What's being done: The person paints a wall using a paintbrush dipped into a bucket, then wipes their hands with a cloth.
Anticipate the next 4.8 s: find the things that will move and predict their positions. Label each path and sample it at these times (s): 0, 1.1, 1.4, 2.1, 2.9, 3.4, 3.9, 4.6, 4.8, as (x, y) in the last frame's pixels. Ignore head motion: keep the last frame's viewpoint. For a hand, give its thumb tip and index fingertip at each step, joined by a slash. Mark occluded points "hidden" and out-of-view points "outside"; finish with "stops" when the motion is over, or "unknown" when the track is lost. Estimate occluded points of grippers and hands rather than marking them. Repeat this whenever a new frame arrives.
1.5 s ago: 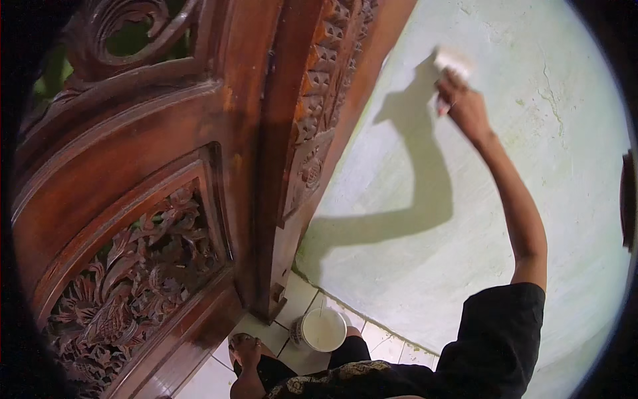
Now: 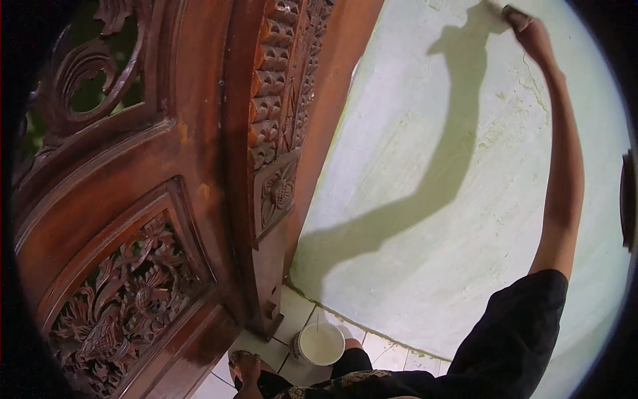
white paintbrush: (504, 14) (492, 58) (482, 20) (545, 63) (326, 336) (306, 344) (310, 343) (333, 344) (336, 348)
left hand: (259, 359)/(241, 351) (255, 359)/(248, 355) (255, 362)/(249, 356) (251, 357)/(240, 355) (257, 372)/(251, 364) (260, 389)/(252, 381) (261, 388)/(253, 382) (267, 376)/(258, 365) (271, 373)/(266, 367)
right hand: (510, 14)/(508, 14) (506, 53)/(506, 49) (491, 22)/(485, 18) (553, 78)/(549, 68) (330, 330)/(329, 329) (306, 341)/(307, 341) (314, 342)/(314, 342) (347, 351)/(346, 349) (343, 355)/(343, 354)

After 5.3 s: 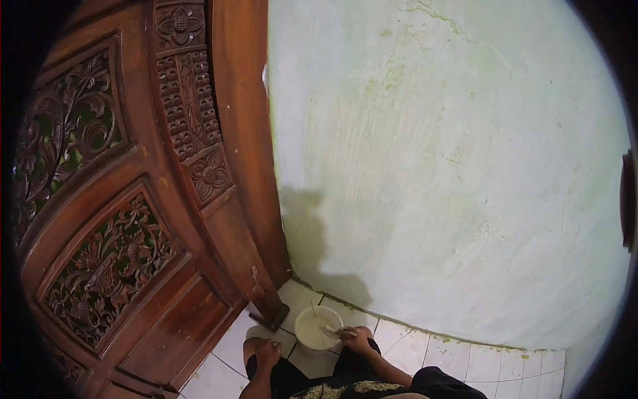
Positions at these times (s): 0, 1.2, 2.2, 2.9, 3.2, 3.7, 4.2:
white paintbrush: (335, 332) (334, 332) (337, 330) (336, 321) (336, 320) (338, 322) (344, 322)
left hand: (279, 345)/(273, 342) (282, 343)/(277, 341) (306, 338)/(302, 337) (304, 332)/(302, 333) (272, 333)/(272, 335) (246, 341)/(243, 339) (250, 339)/(244, 337)
right hand: (341, 337)/(341, 335) (344, 337)/(342, 335) (346, 332)/(346, 331) (343, 321)/(346, 319) (341, 323)/(345, 318) (346, 324)/(347, 322) (347, 326)/(348, 321)

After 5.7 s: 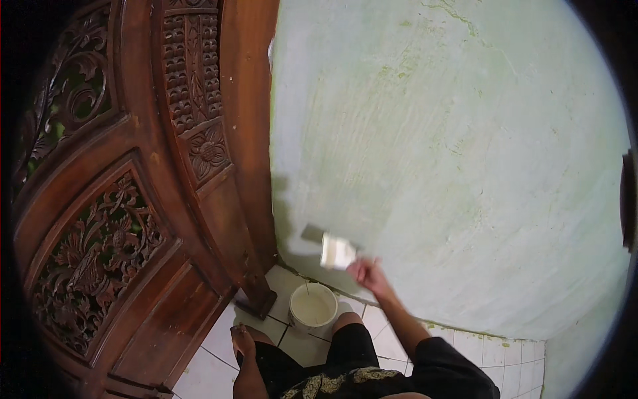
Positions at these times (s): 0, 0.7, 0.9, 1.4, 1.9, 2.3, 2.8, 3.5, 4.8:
white paintbrush: (340, 253) outside (427, 20) outside (461, 8) (462, 45) (451, 9) (477, 41) (451, 67)
right hand: (364, 258)/(362, 260) (451, 7)/outside (441, 37)/(436, 29) outside (480, 2)/(473, 1) (479, 41)/(473, 35) (481, 25)/(476, 16) (497, 42)/(491, 36) (475, 60)/(468, 60)

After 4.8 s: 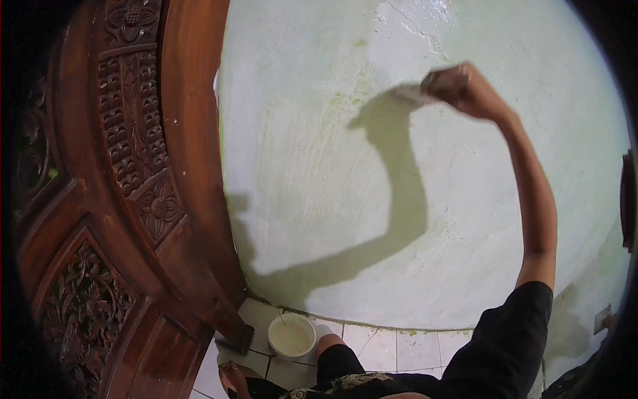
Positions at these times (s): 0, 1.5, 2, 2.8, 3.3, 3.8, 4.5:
white paintbrush: (417, 94) (392, 14) (360, 103) (374, 40) (349, 86) (335, 167) (350, 169)
right hand: (443, 86)/(435, 86) (405, 16)/(397, 16) (379, 88)/(378, 90) (382, 40)/(377, 42) (368, 81)/(360, 78) (354, 176)/(345, 170) (371, 167)/(367, 167)

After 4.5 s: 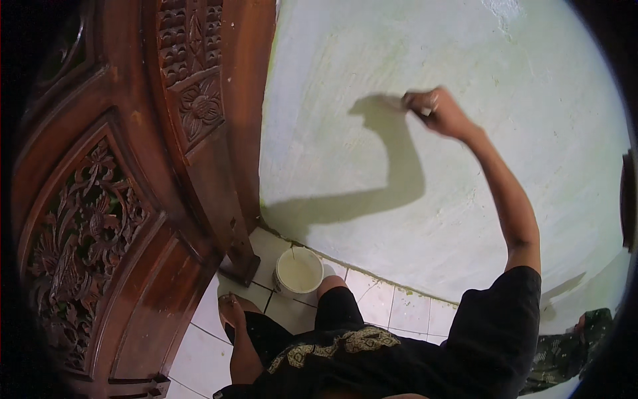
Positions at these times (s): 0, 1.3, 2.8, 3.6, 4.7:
white paintbrush: (399, 103) (369, 94) outside outside (357, 134)
right hand: (419, 105)/(416, 105) (385, 95)/(379, 93) (416, 6)/(413, 5) (402, 22)/(392, 15) (374, 134)/(366, 131)

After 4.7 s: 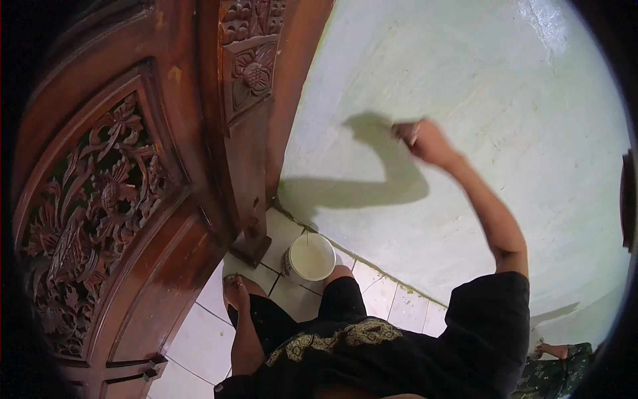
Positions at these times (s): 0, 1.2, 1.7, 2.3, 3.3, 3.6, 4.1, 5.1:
white paintbrush: (398, 130) (389, 87) (416, 32) (483, 20) (425, 140) (460, 101) (421, 156) (540, 77)
right hand: (415, 133)/(407, 129) (387, 116)/(377, 102) (420, 59)/(414, 52) (485, 40)/(479, 32) (426, 173)/(420, 163) (475, 111)/(472, 108) (428, 180)/(420, 170) (543, 93)/(540, 88)

